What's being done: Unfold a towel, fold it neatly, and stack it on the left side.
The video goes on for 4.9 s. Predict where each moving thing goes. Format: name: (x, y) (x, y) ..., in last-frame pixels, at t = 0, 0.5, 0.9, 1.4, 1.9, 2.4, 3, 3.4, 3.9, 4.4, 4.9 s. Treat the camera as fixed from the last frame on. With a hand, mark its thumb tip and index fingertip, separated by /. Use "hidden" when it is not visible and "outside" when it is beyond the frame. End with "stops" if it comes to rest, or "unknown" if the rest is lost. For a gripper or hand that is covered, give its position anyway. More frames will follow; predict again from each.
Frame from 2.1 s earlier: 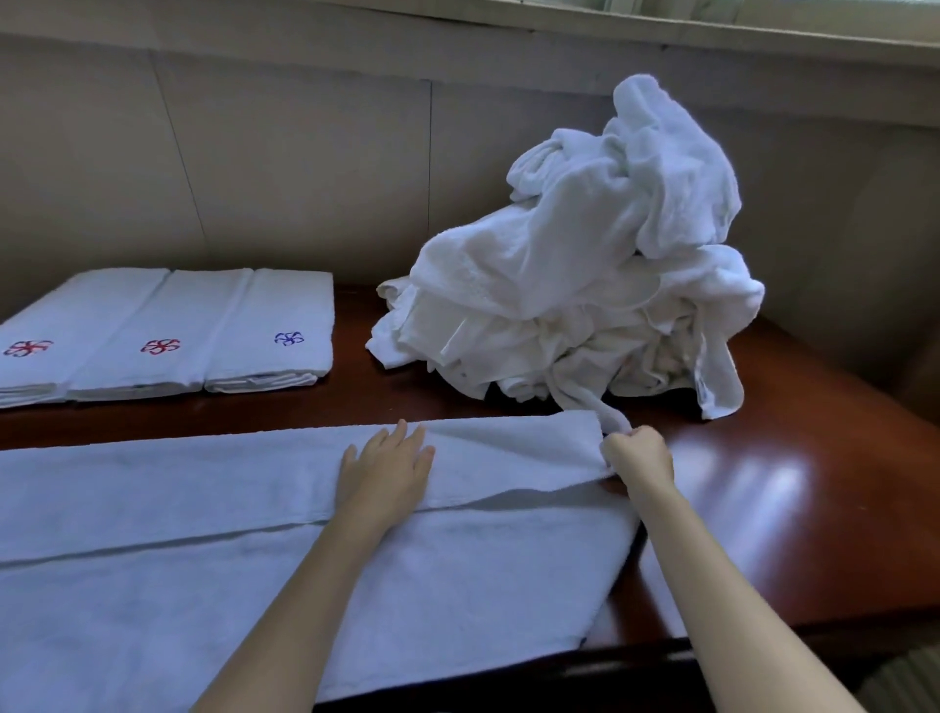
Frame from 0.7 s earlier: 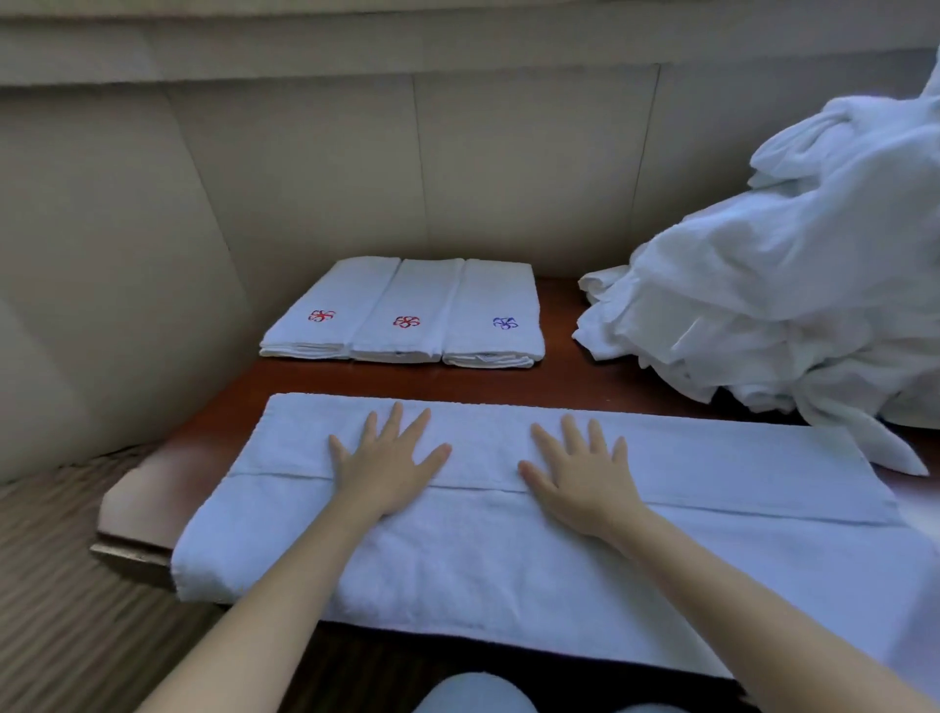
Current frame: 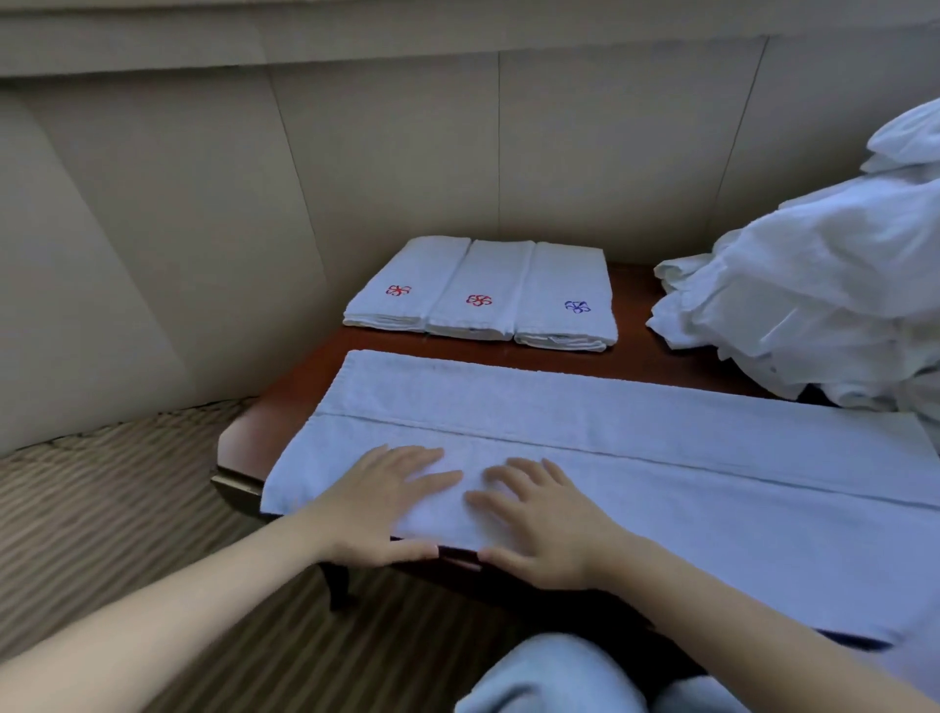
white towel with blue flower: (587, 478) (616, 442) (569, 420) (590, 423) (583, 430) (592, 427) (597, 452) (608, 460) (611, 464) (589, 457) (589, 457)
left hand: (436, 546)/(460, 469) (275, 445)/(305, 430) (331, 360)/(332, 377) (363, 354)/(357, 364) (345, 373)/(321, 395) (344, 369)/(336, 345) (558, 400)/(552, 384) (609, 421)/(601, 399) (621, 451)/(617, 406) (706, 502)/(699, 444) (557, 435)/(545, 394)
right hand: (480, 545)/(471, 493) (561, 442)/(534, 425) (549, 373)/(565, 390) (553, 375)/(575, 386) (554, 381)/(574, 391) (552, 373)/(584, 381) outside/(928, 532) outside outside (739, 487)/(747, 456) (740, 467)/(742, 447)

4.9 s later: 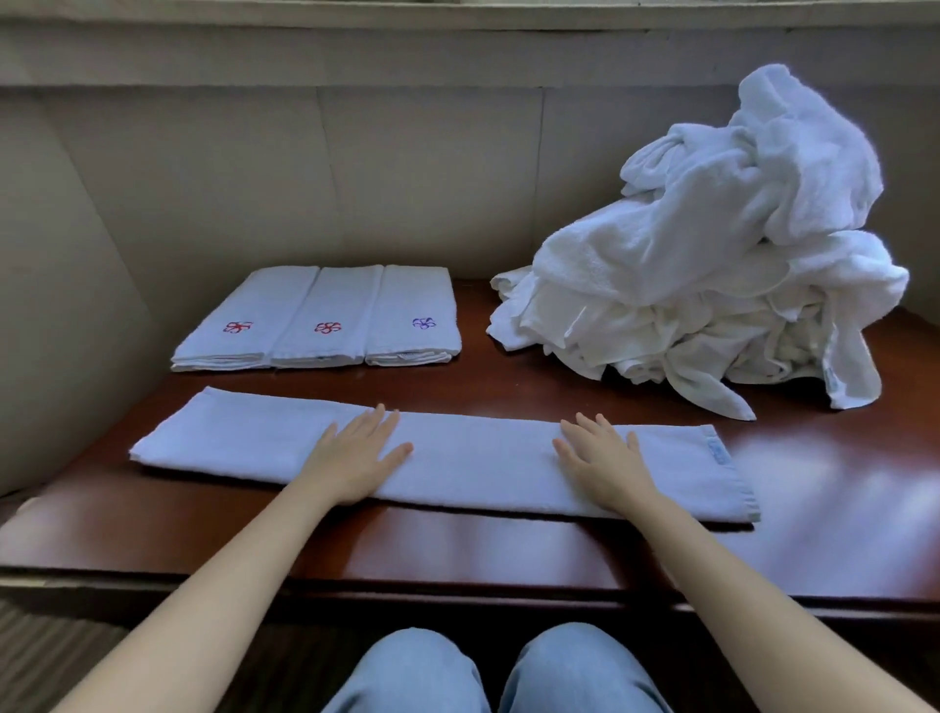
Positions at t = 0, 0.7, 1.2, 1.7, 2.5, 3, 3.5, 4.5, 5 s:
white towel with blue flower: (441, 459) (480, 452) (501, 457) (562, 442) (575, 448) (571, 453) (555, 465) (501, 502) (438, 461)
left hand: (407, 444)/(396, 408) (165, 445)/(111, 468) (394, 415)/(413, 397) (459, 424)/(427, 401) (484, 416)/(444, 385) (539, 438)/(525, 400) (521, 444)/(527, 408) (470, 413)/(447, 385) (418, 396)/(407, 344)
right hand: (559, 441)/(562, 424) (380, 438)/(381, 411) (460, 373)/(456, 392) (649, 393)/(655, 404) (706, 437)/(710, 391) (633, 429)/(619, 408) (660, 423)/(650, 397) (539, 448)/(537, 403) (468, 389)/(459, 343)

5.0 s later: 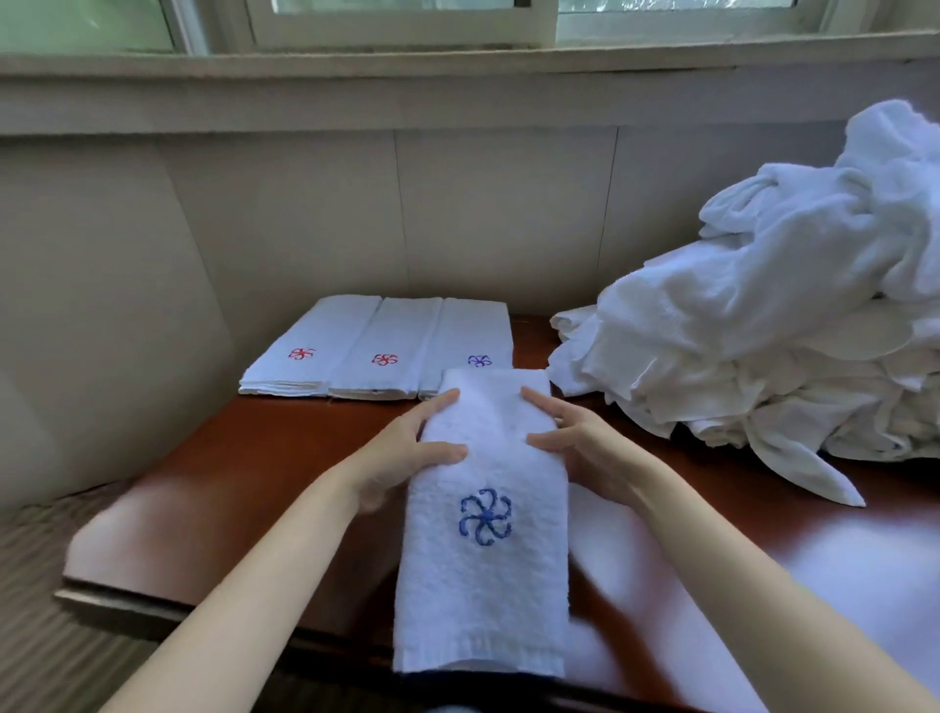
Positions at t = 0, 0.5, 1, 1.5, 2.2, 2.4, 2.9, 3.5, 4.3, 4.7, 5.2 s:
white towel with blue flower: (485, 515) (326, 325) (341, 346) (334, 334) (321, 334) (320, 335) (326, 320) stops
white towel with red flower: (874, 228) hidden hidden hidden hidden hidden hidden (862, 254) (939, 275) outside (650, 550)
left hand: (469, 448)/(462, 390) (283, 314)/(288, 341) (289, 354)/(283, 354) (278, 348)/(275, 348) (277, 354)/(261, 354) (276, 349)/(246, 340) (334, 376)/(364, 356) (670, 337)/(685, 285) (713, 341)/(739, 343) (826, 278)/(847, 321) (497, 395)/(501, 380)
right hand: (523, 444)/(516, 392) (355, 294)/(357, 275) (355, 312)/(365, 298) (354, 312)/(369, 296) (322, 344)/(337, 348) (316, 361)/(341, 355) (540, 359)/(537, 350) (815, 292)/(796, 248) outside (904, 366)/(848, 361) (746, 482)/(731, 479)

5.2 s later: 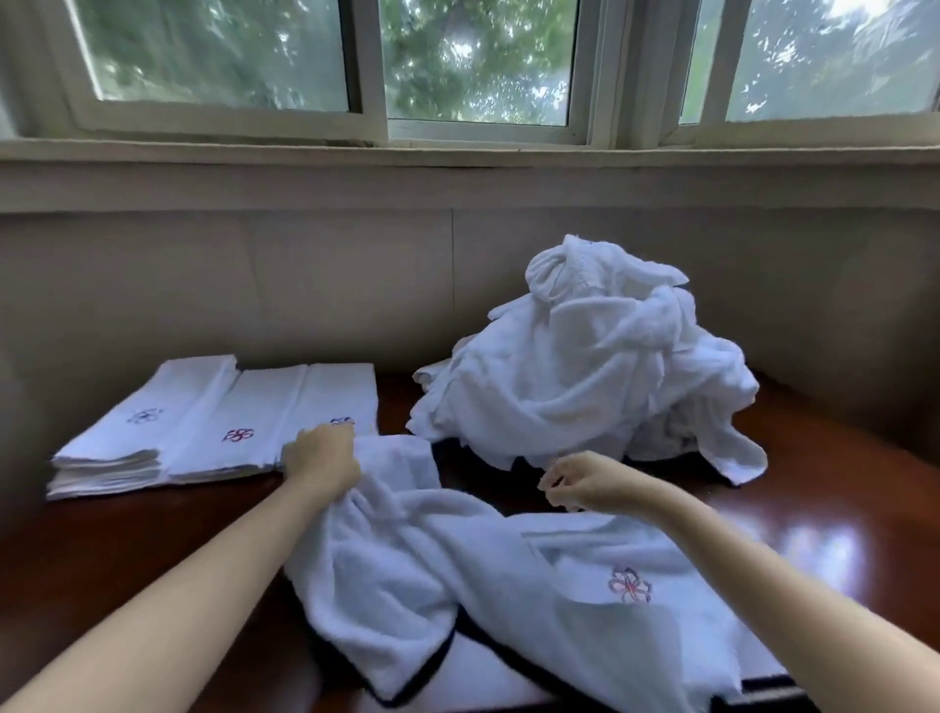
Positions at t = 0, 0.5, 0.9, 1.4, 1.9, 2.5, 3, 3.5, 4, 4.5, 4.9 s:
white towel with red flower: (492, 573) (377, 616) (354, 593) (250, 355) (320, 593) (322, 635) (301, 634) (290, 617) (274, 644) (288, 629) (280, 637)
left hand: (342, 455)/(348, 440) (358, 558)/(372, 557) (237, 548)/(247, 535) (6, 250)/(9, 246) (193, 620)/(207, 584) (209, 560)/(214, 540) (139, 540)/(116, 521) (57, 510)/(55, 512) outside (91, 595)/(66, 564) (36, 617)/(45, 582)
right hand: (548, 495)/(541, 495) (398, 659)/(375, 641) (424, 577)/(421, 540) (470, 314)/(445, 294) (446, 559)/(438, 546) (470, 521)/(468, 498) (429, 492)/(426, 454) (441, 443)/(437, 441) (443, 552)/(439, 526) (445, 520)/(432, 503) (421, 555)/(408, 533)

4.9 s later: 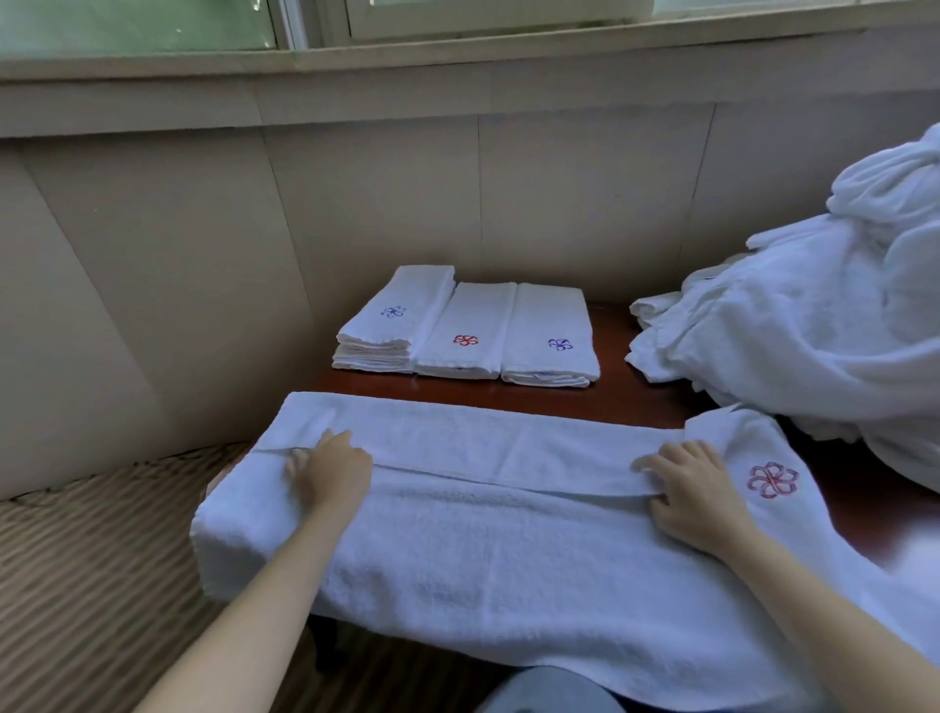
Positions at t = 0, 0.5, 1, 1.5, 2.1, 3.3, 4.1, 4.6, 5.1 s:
white towel with red flower: (521, 529) (509, 522) (554, 514) (544, 521) (592, 535) (577, 547) (559, 533) (556, 529) (561, 525)
left hand: (345, 455)/(344, 430) (724, 467)/(688, 418) (706, 424)/(697, 435) (764, 532)/(782, 504) (838, 543)/(874, 498) (481, 442)/(468, 414) (373, 444)/(365, 458) (475, 439)/(451, 411) (358, 417)/(319, 397)
right hand: (667, 497)/(648, 470) (832, 498)/(832, 486) (783, 481)/(803, 482) (888, 501)/(864, 498) (901, 445)/(847, 486) (662, 473)/(677, 443) (608, 495)/(595, 487) (548, 448)/(556, 414) (555, 454)/(559, 421)

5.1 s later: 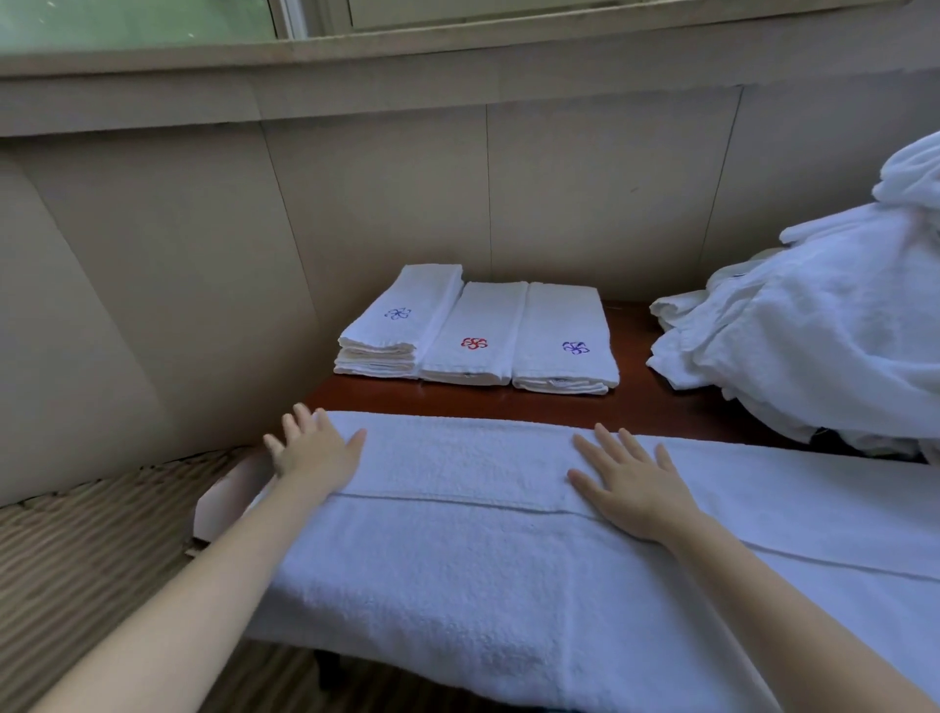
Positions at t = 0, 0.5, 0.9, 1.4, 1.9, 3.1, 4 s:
white towel with red flower: (580, 547) (569, 538) (585, 560) (630, 533) (570, 469) (594, 511) (601, 512)
left hand: (359, 426)/(319, 405) (450, 474)/(441, 435) (368, 656)/(415, 568) (220, 502)/(255, 499) (343, 387)/(339, 396) (521, 444)/(526, 428) (572, 439)/(583, 429)
right hand: (573, 469)/(576, 431) (578, 456)/(598, 431) (499, 695)/(464, 572) (603, 552)/(575, 506) (598, 416)/(622, 440) outside (924, 511)/(913, 481)

